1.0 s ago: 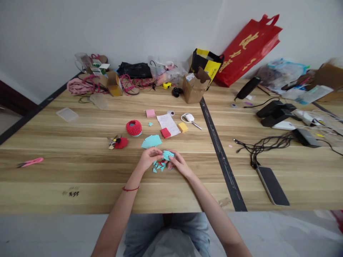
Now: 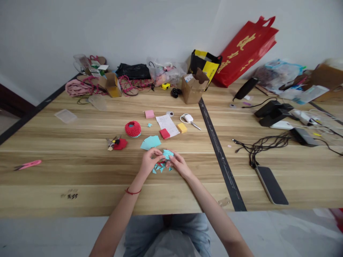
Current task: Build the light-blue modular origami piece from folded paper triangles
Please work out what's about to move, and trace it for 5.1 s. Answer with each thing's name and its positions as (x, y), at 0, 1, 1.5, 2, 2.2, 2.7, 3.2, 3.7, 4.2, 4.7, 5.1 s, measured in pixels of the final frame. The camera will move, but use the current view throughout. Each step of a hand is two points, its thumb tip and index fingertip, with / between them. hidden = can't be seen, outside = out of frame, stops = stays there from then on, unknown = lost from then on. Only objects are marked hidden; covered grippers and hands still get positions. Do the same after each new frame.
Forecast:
light-blue modular origami piece: (168, 154) (168, 156) (169, 156) (170, 154) (170, 154) (171, 153) (174, 152) (175, 151) (174, 151) (172, 152) (172, 154)
left hand: (164, 155)/(161, 155) (165, 156)/(164, 156) (165, 156)/(165, 157) (162, 157)/(167, 151) (164, 161)/(171, 154) (164, 160)/(172, 153) (166, 161)/(174, 151) (167, 162)/(174, 150) (167, 161)/(173, 151) (165, 156)/(169, 152) (164, 156)/(166, 151)
right hand: (170, 157)/(166, 151) (169, 161)/(169, 154) (168, 162)/(170, 154) (173, 155)/(170, 153) (173, 155)/(171, 153) (174, 154)/(173, 151) (176, 154)/(177, 148) (177, 153)/(179, 148) (178, 152)/(179, 148) (175, 155)/(179, 149) (176, 157)/(178, 149)

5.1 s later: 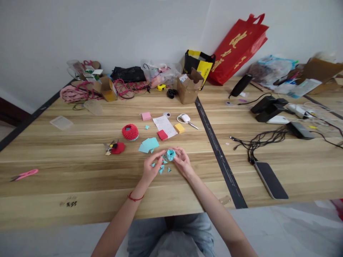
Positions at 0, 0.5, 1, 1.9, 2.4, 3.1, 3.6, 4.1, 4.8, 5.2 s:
left hand: (162, 158)/(165, 152) (163, 158)/(166, 153) (163, 160)/(166, 152) (167, 158)/(166, 150) (164, 156)/(166, 150) (163, 155)/(166, 152) (166, 158)/(164, 149) (167, 160)/(167, 152) (169, 162)/(169, 152) (169, 162)/(170, 153)
right hand: (175, 158)/(176, 150) (172, 163)/(176, 153) (173, 161)/(175, 152) (169, 160)/(174, 153) (172, 158)/(172, 153) (169, 161)/(172, 155) (174, 156)/(173, 151) (174, 155)/(170, 151) (173, 155)/(169, 155) (172, 157)/(167, 157)

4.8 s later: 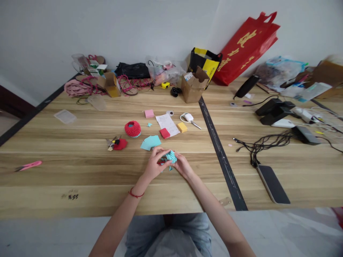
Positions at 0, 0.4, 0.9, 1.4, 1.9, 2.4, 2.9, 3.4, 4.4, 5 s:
light-blue modular origami piece: (171, 156) (171, 157) (171, 158) (170, 155) (180, 151) (179, 152) (177, 152) (174, 154) (170, 156) (170, 156)
folded light-blue paper triangle: hidden hidden hidden hidden hidden hidden (158, 165) (161, 159) (162, 154) (164, 156)
left hand: (170, 160)/(171, 150) (170, 161)/(172, 151) (171, 162)/(172, 152) (171, 161)/(169, 151) (157, 151)/(159, 152) (157, 165)/(156, 163) (157, 167)/(157, 166) (160, 160)/(161, 158) (162, 154)/(162, 152) (163, 157)/(161, 155)
right hand: (175, 154)/(170, 154) (174, 155)/(169, 156) (173, 156)/(168, 157) (171, 158)/(169, 154) (183, 148)/(179, 150) (182, 149)/(177, 150) (181, 149)/(176, 149) (177, 152)/(173, 151) (172, 159)/(169, 153) (171, 159)/(170, 152)

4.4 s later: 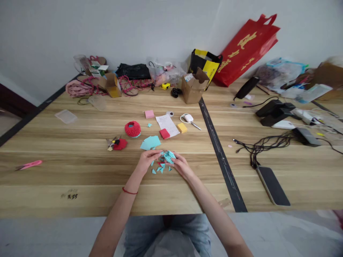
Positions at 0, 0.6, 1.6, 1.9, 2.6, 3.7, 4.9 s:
left hand: (162, 155)/(162, 152) (163, 158)/(161, 155) (165, 160)/(162, 154) (165, 160)/(162, 153) (166, 159)/(163, 153) (166, 159)/(163, 151) (162, 159)/(172, 151)

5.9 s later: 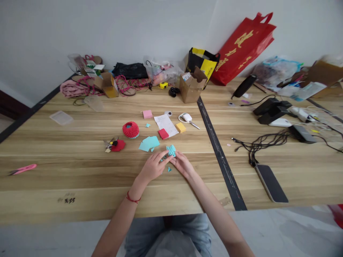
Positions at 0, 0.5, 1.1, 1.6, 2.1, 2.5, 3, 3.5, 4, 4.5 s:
light-blue modular origami piece: (171, 151) (170, 151) (167, 157) (170, 154) (170, 153) (168, 156) (167, 156) (174, 155) stops
folded light-blue paper triangle: hidden hidden hidden (149, 159) (150, 158) (155, 156) (159, 156) (165, 158) (167, 157) (168, 158)
left hand: (163, 162)/(173, 156) (162, 161)/(171, 153) (166, 156)/(168, 151) (143, 146)/(144, 144) (154, 159)/(153, 158) (156, 153)/(157, 152) (159, 155)/(158, 153) (164, 157)/(163, 155) (166, 156)/(166, 155) (168, 157)/(167, 158)
right hand: (175, 153)/(173, 151) (172, 157)/(172, 150) (170, 159)/(170, 153) (173, 155)/(173, 150) (173, 155)/(173, 150) (171, 157)/(170, 152) (170, 158)/(169, 153) (170, 160)/(171, 153) (169, 160)/(172, 153) (167, 161)/(172, 154)

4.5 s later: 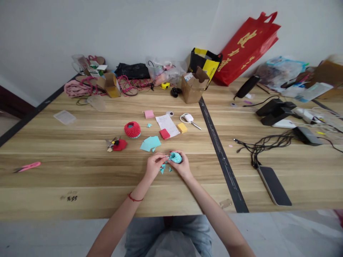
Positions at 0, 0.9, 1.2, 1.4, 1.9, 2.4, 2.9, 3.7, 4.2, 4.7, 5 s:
light-blue modular origami piece: (176, 158) (177, 153) (172, 155) (170, 156) (167, 157) stops
folded light-blue paper triangle: (169, 158) (161, 152) stops
left hand: (169, 157)/(168, 158) (161, 152)/(160, 150) stops
right hand: (168, 161)/(173, 154) (173, 156)/(174, 150) (175, 154)/(171, 152) (172, 158)/(170, 151) (172, 159)/(169, 153) stops

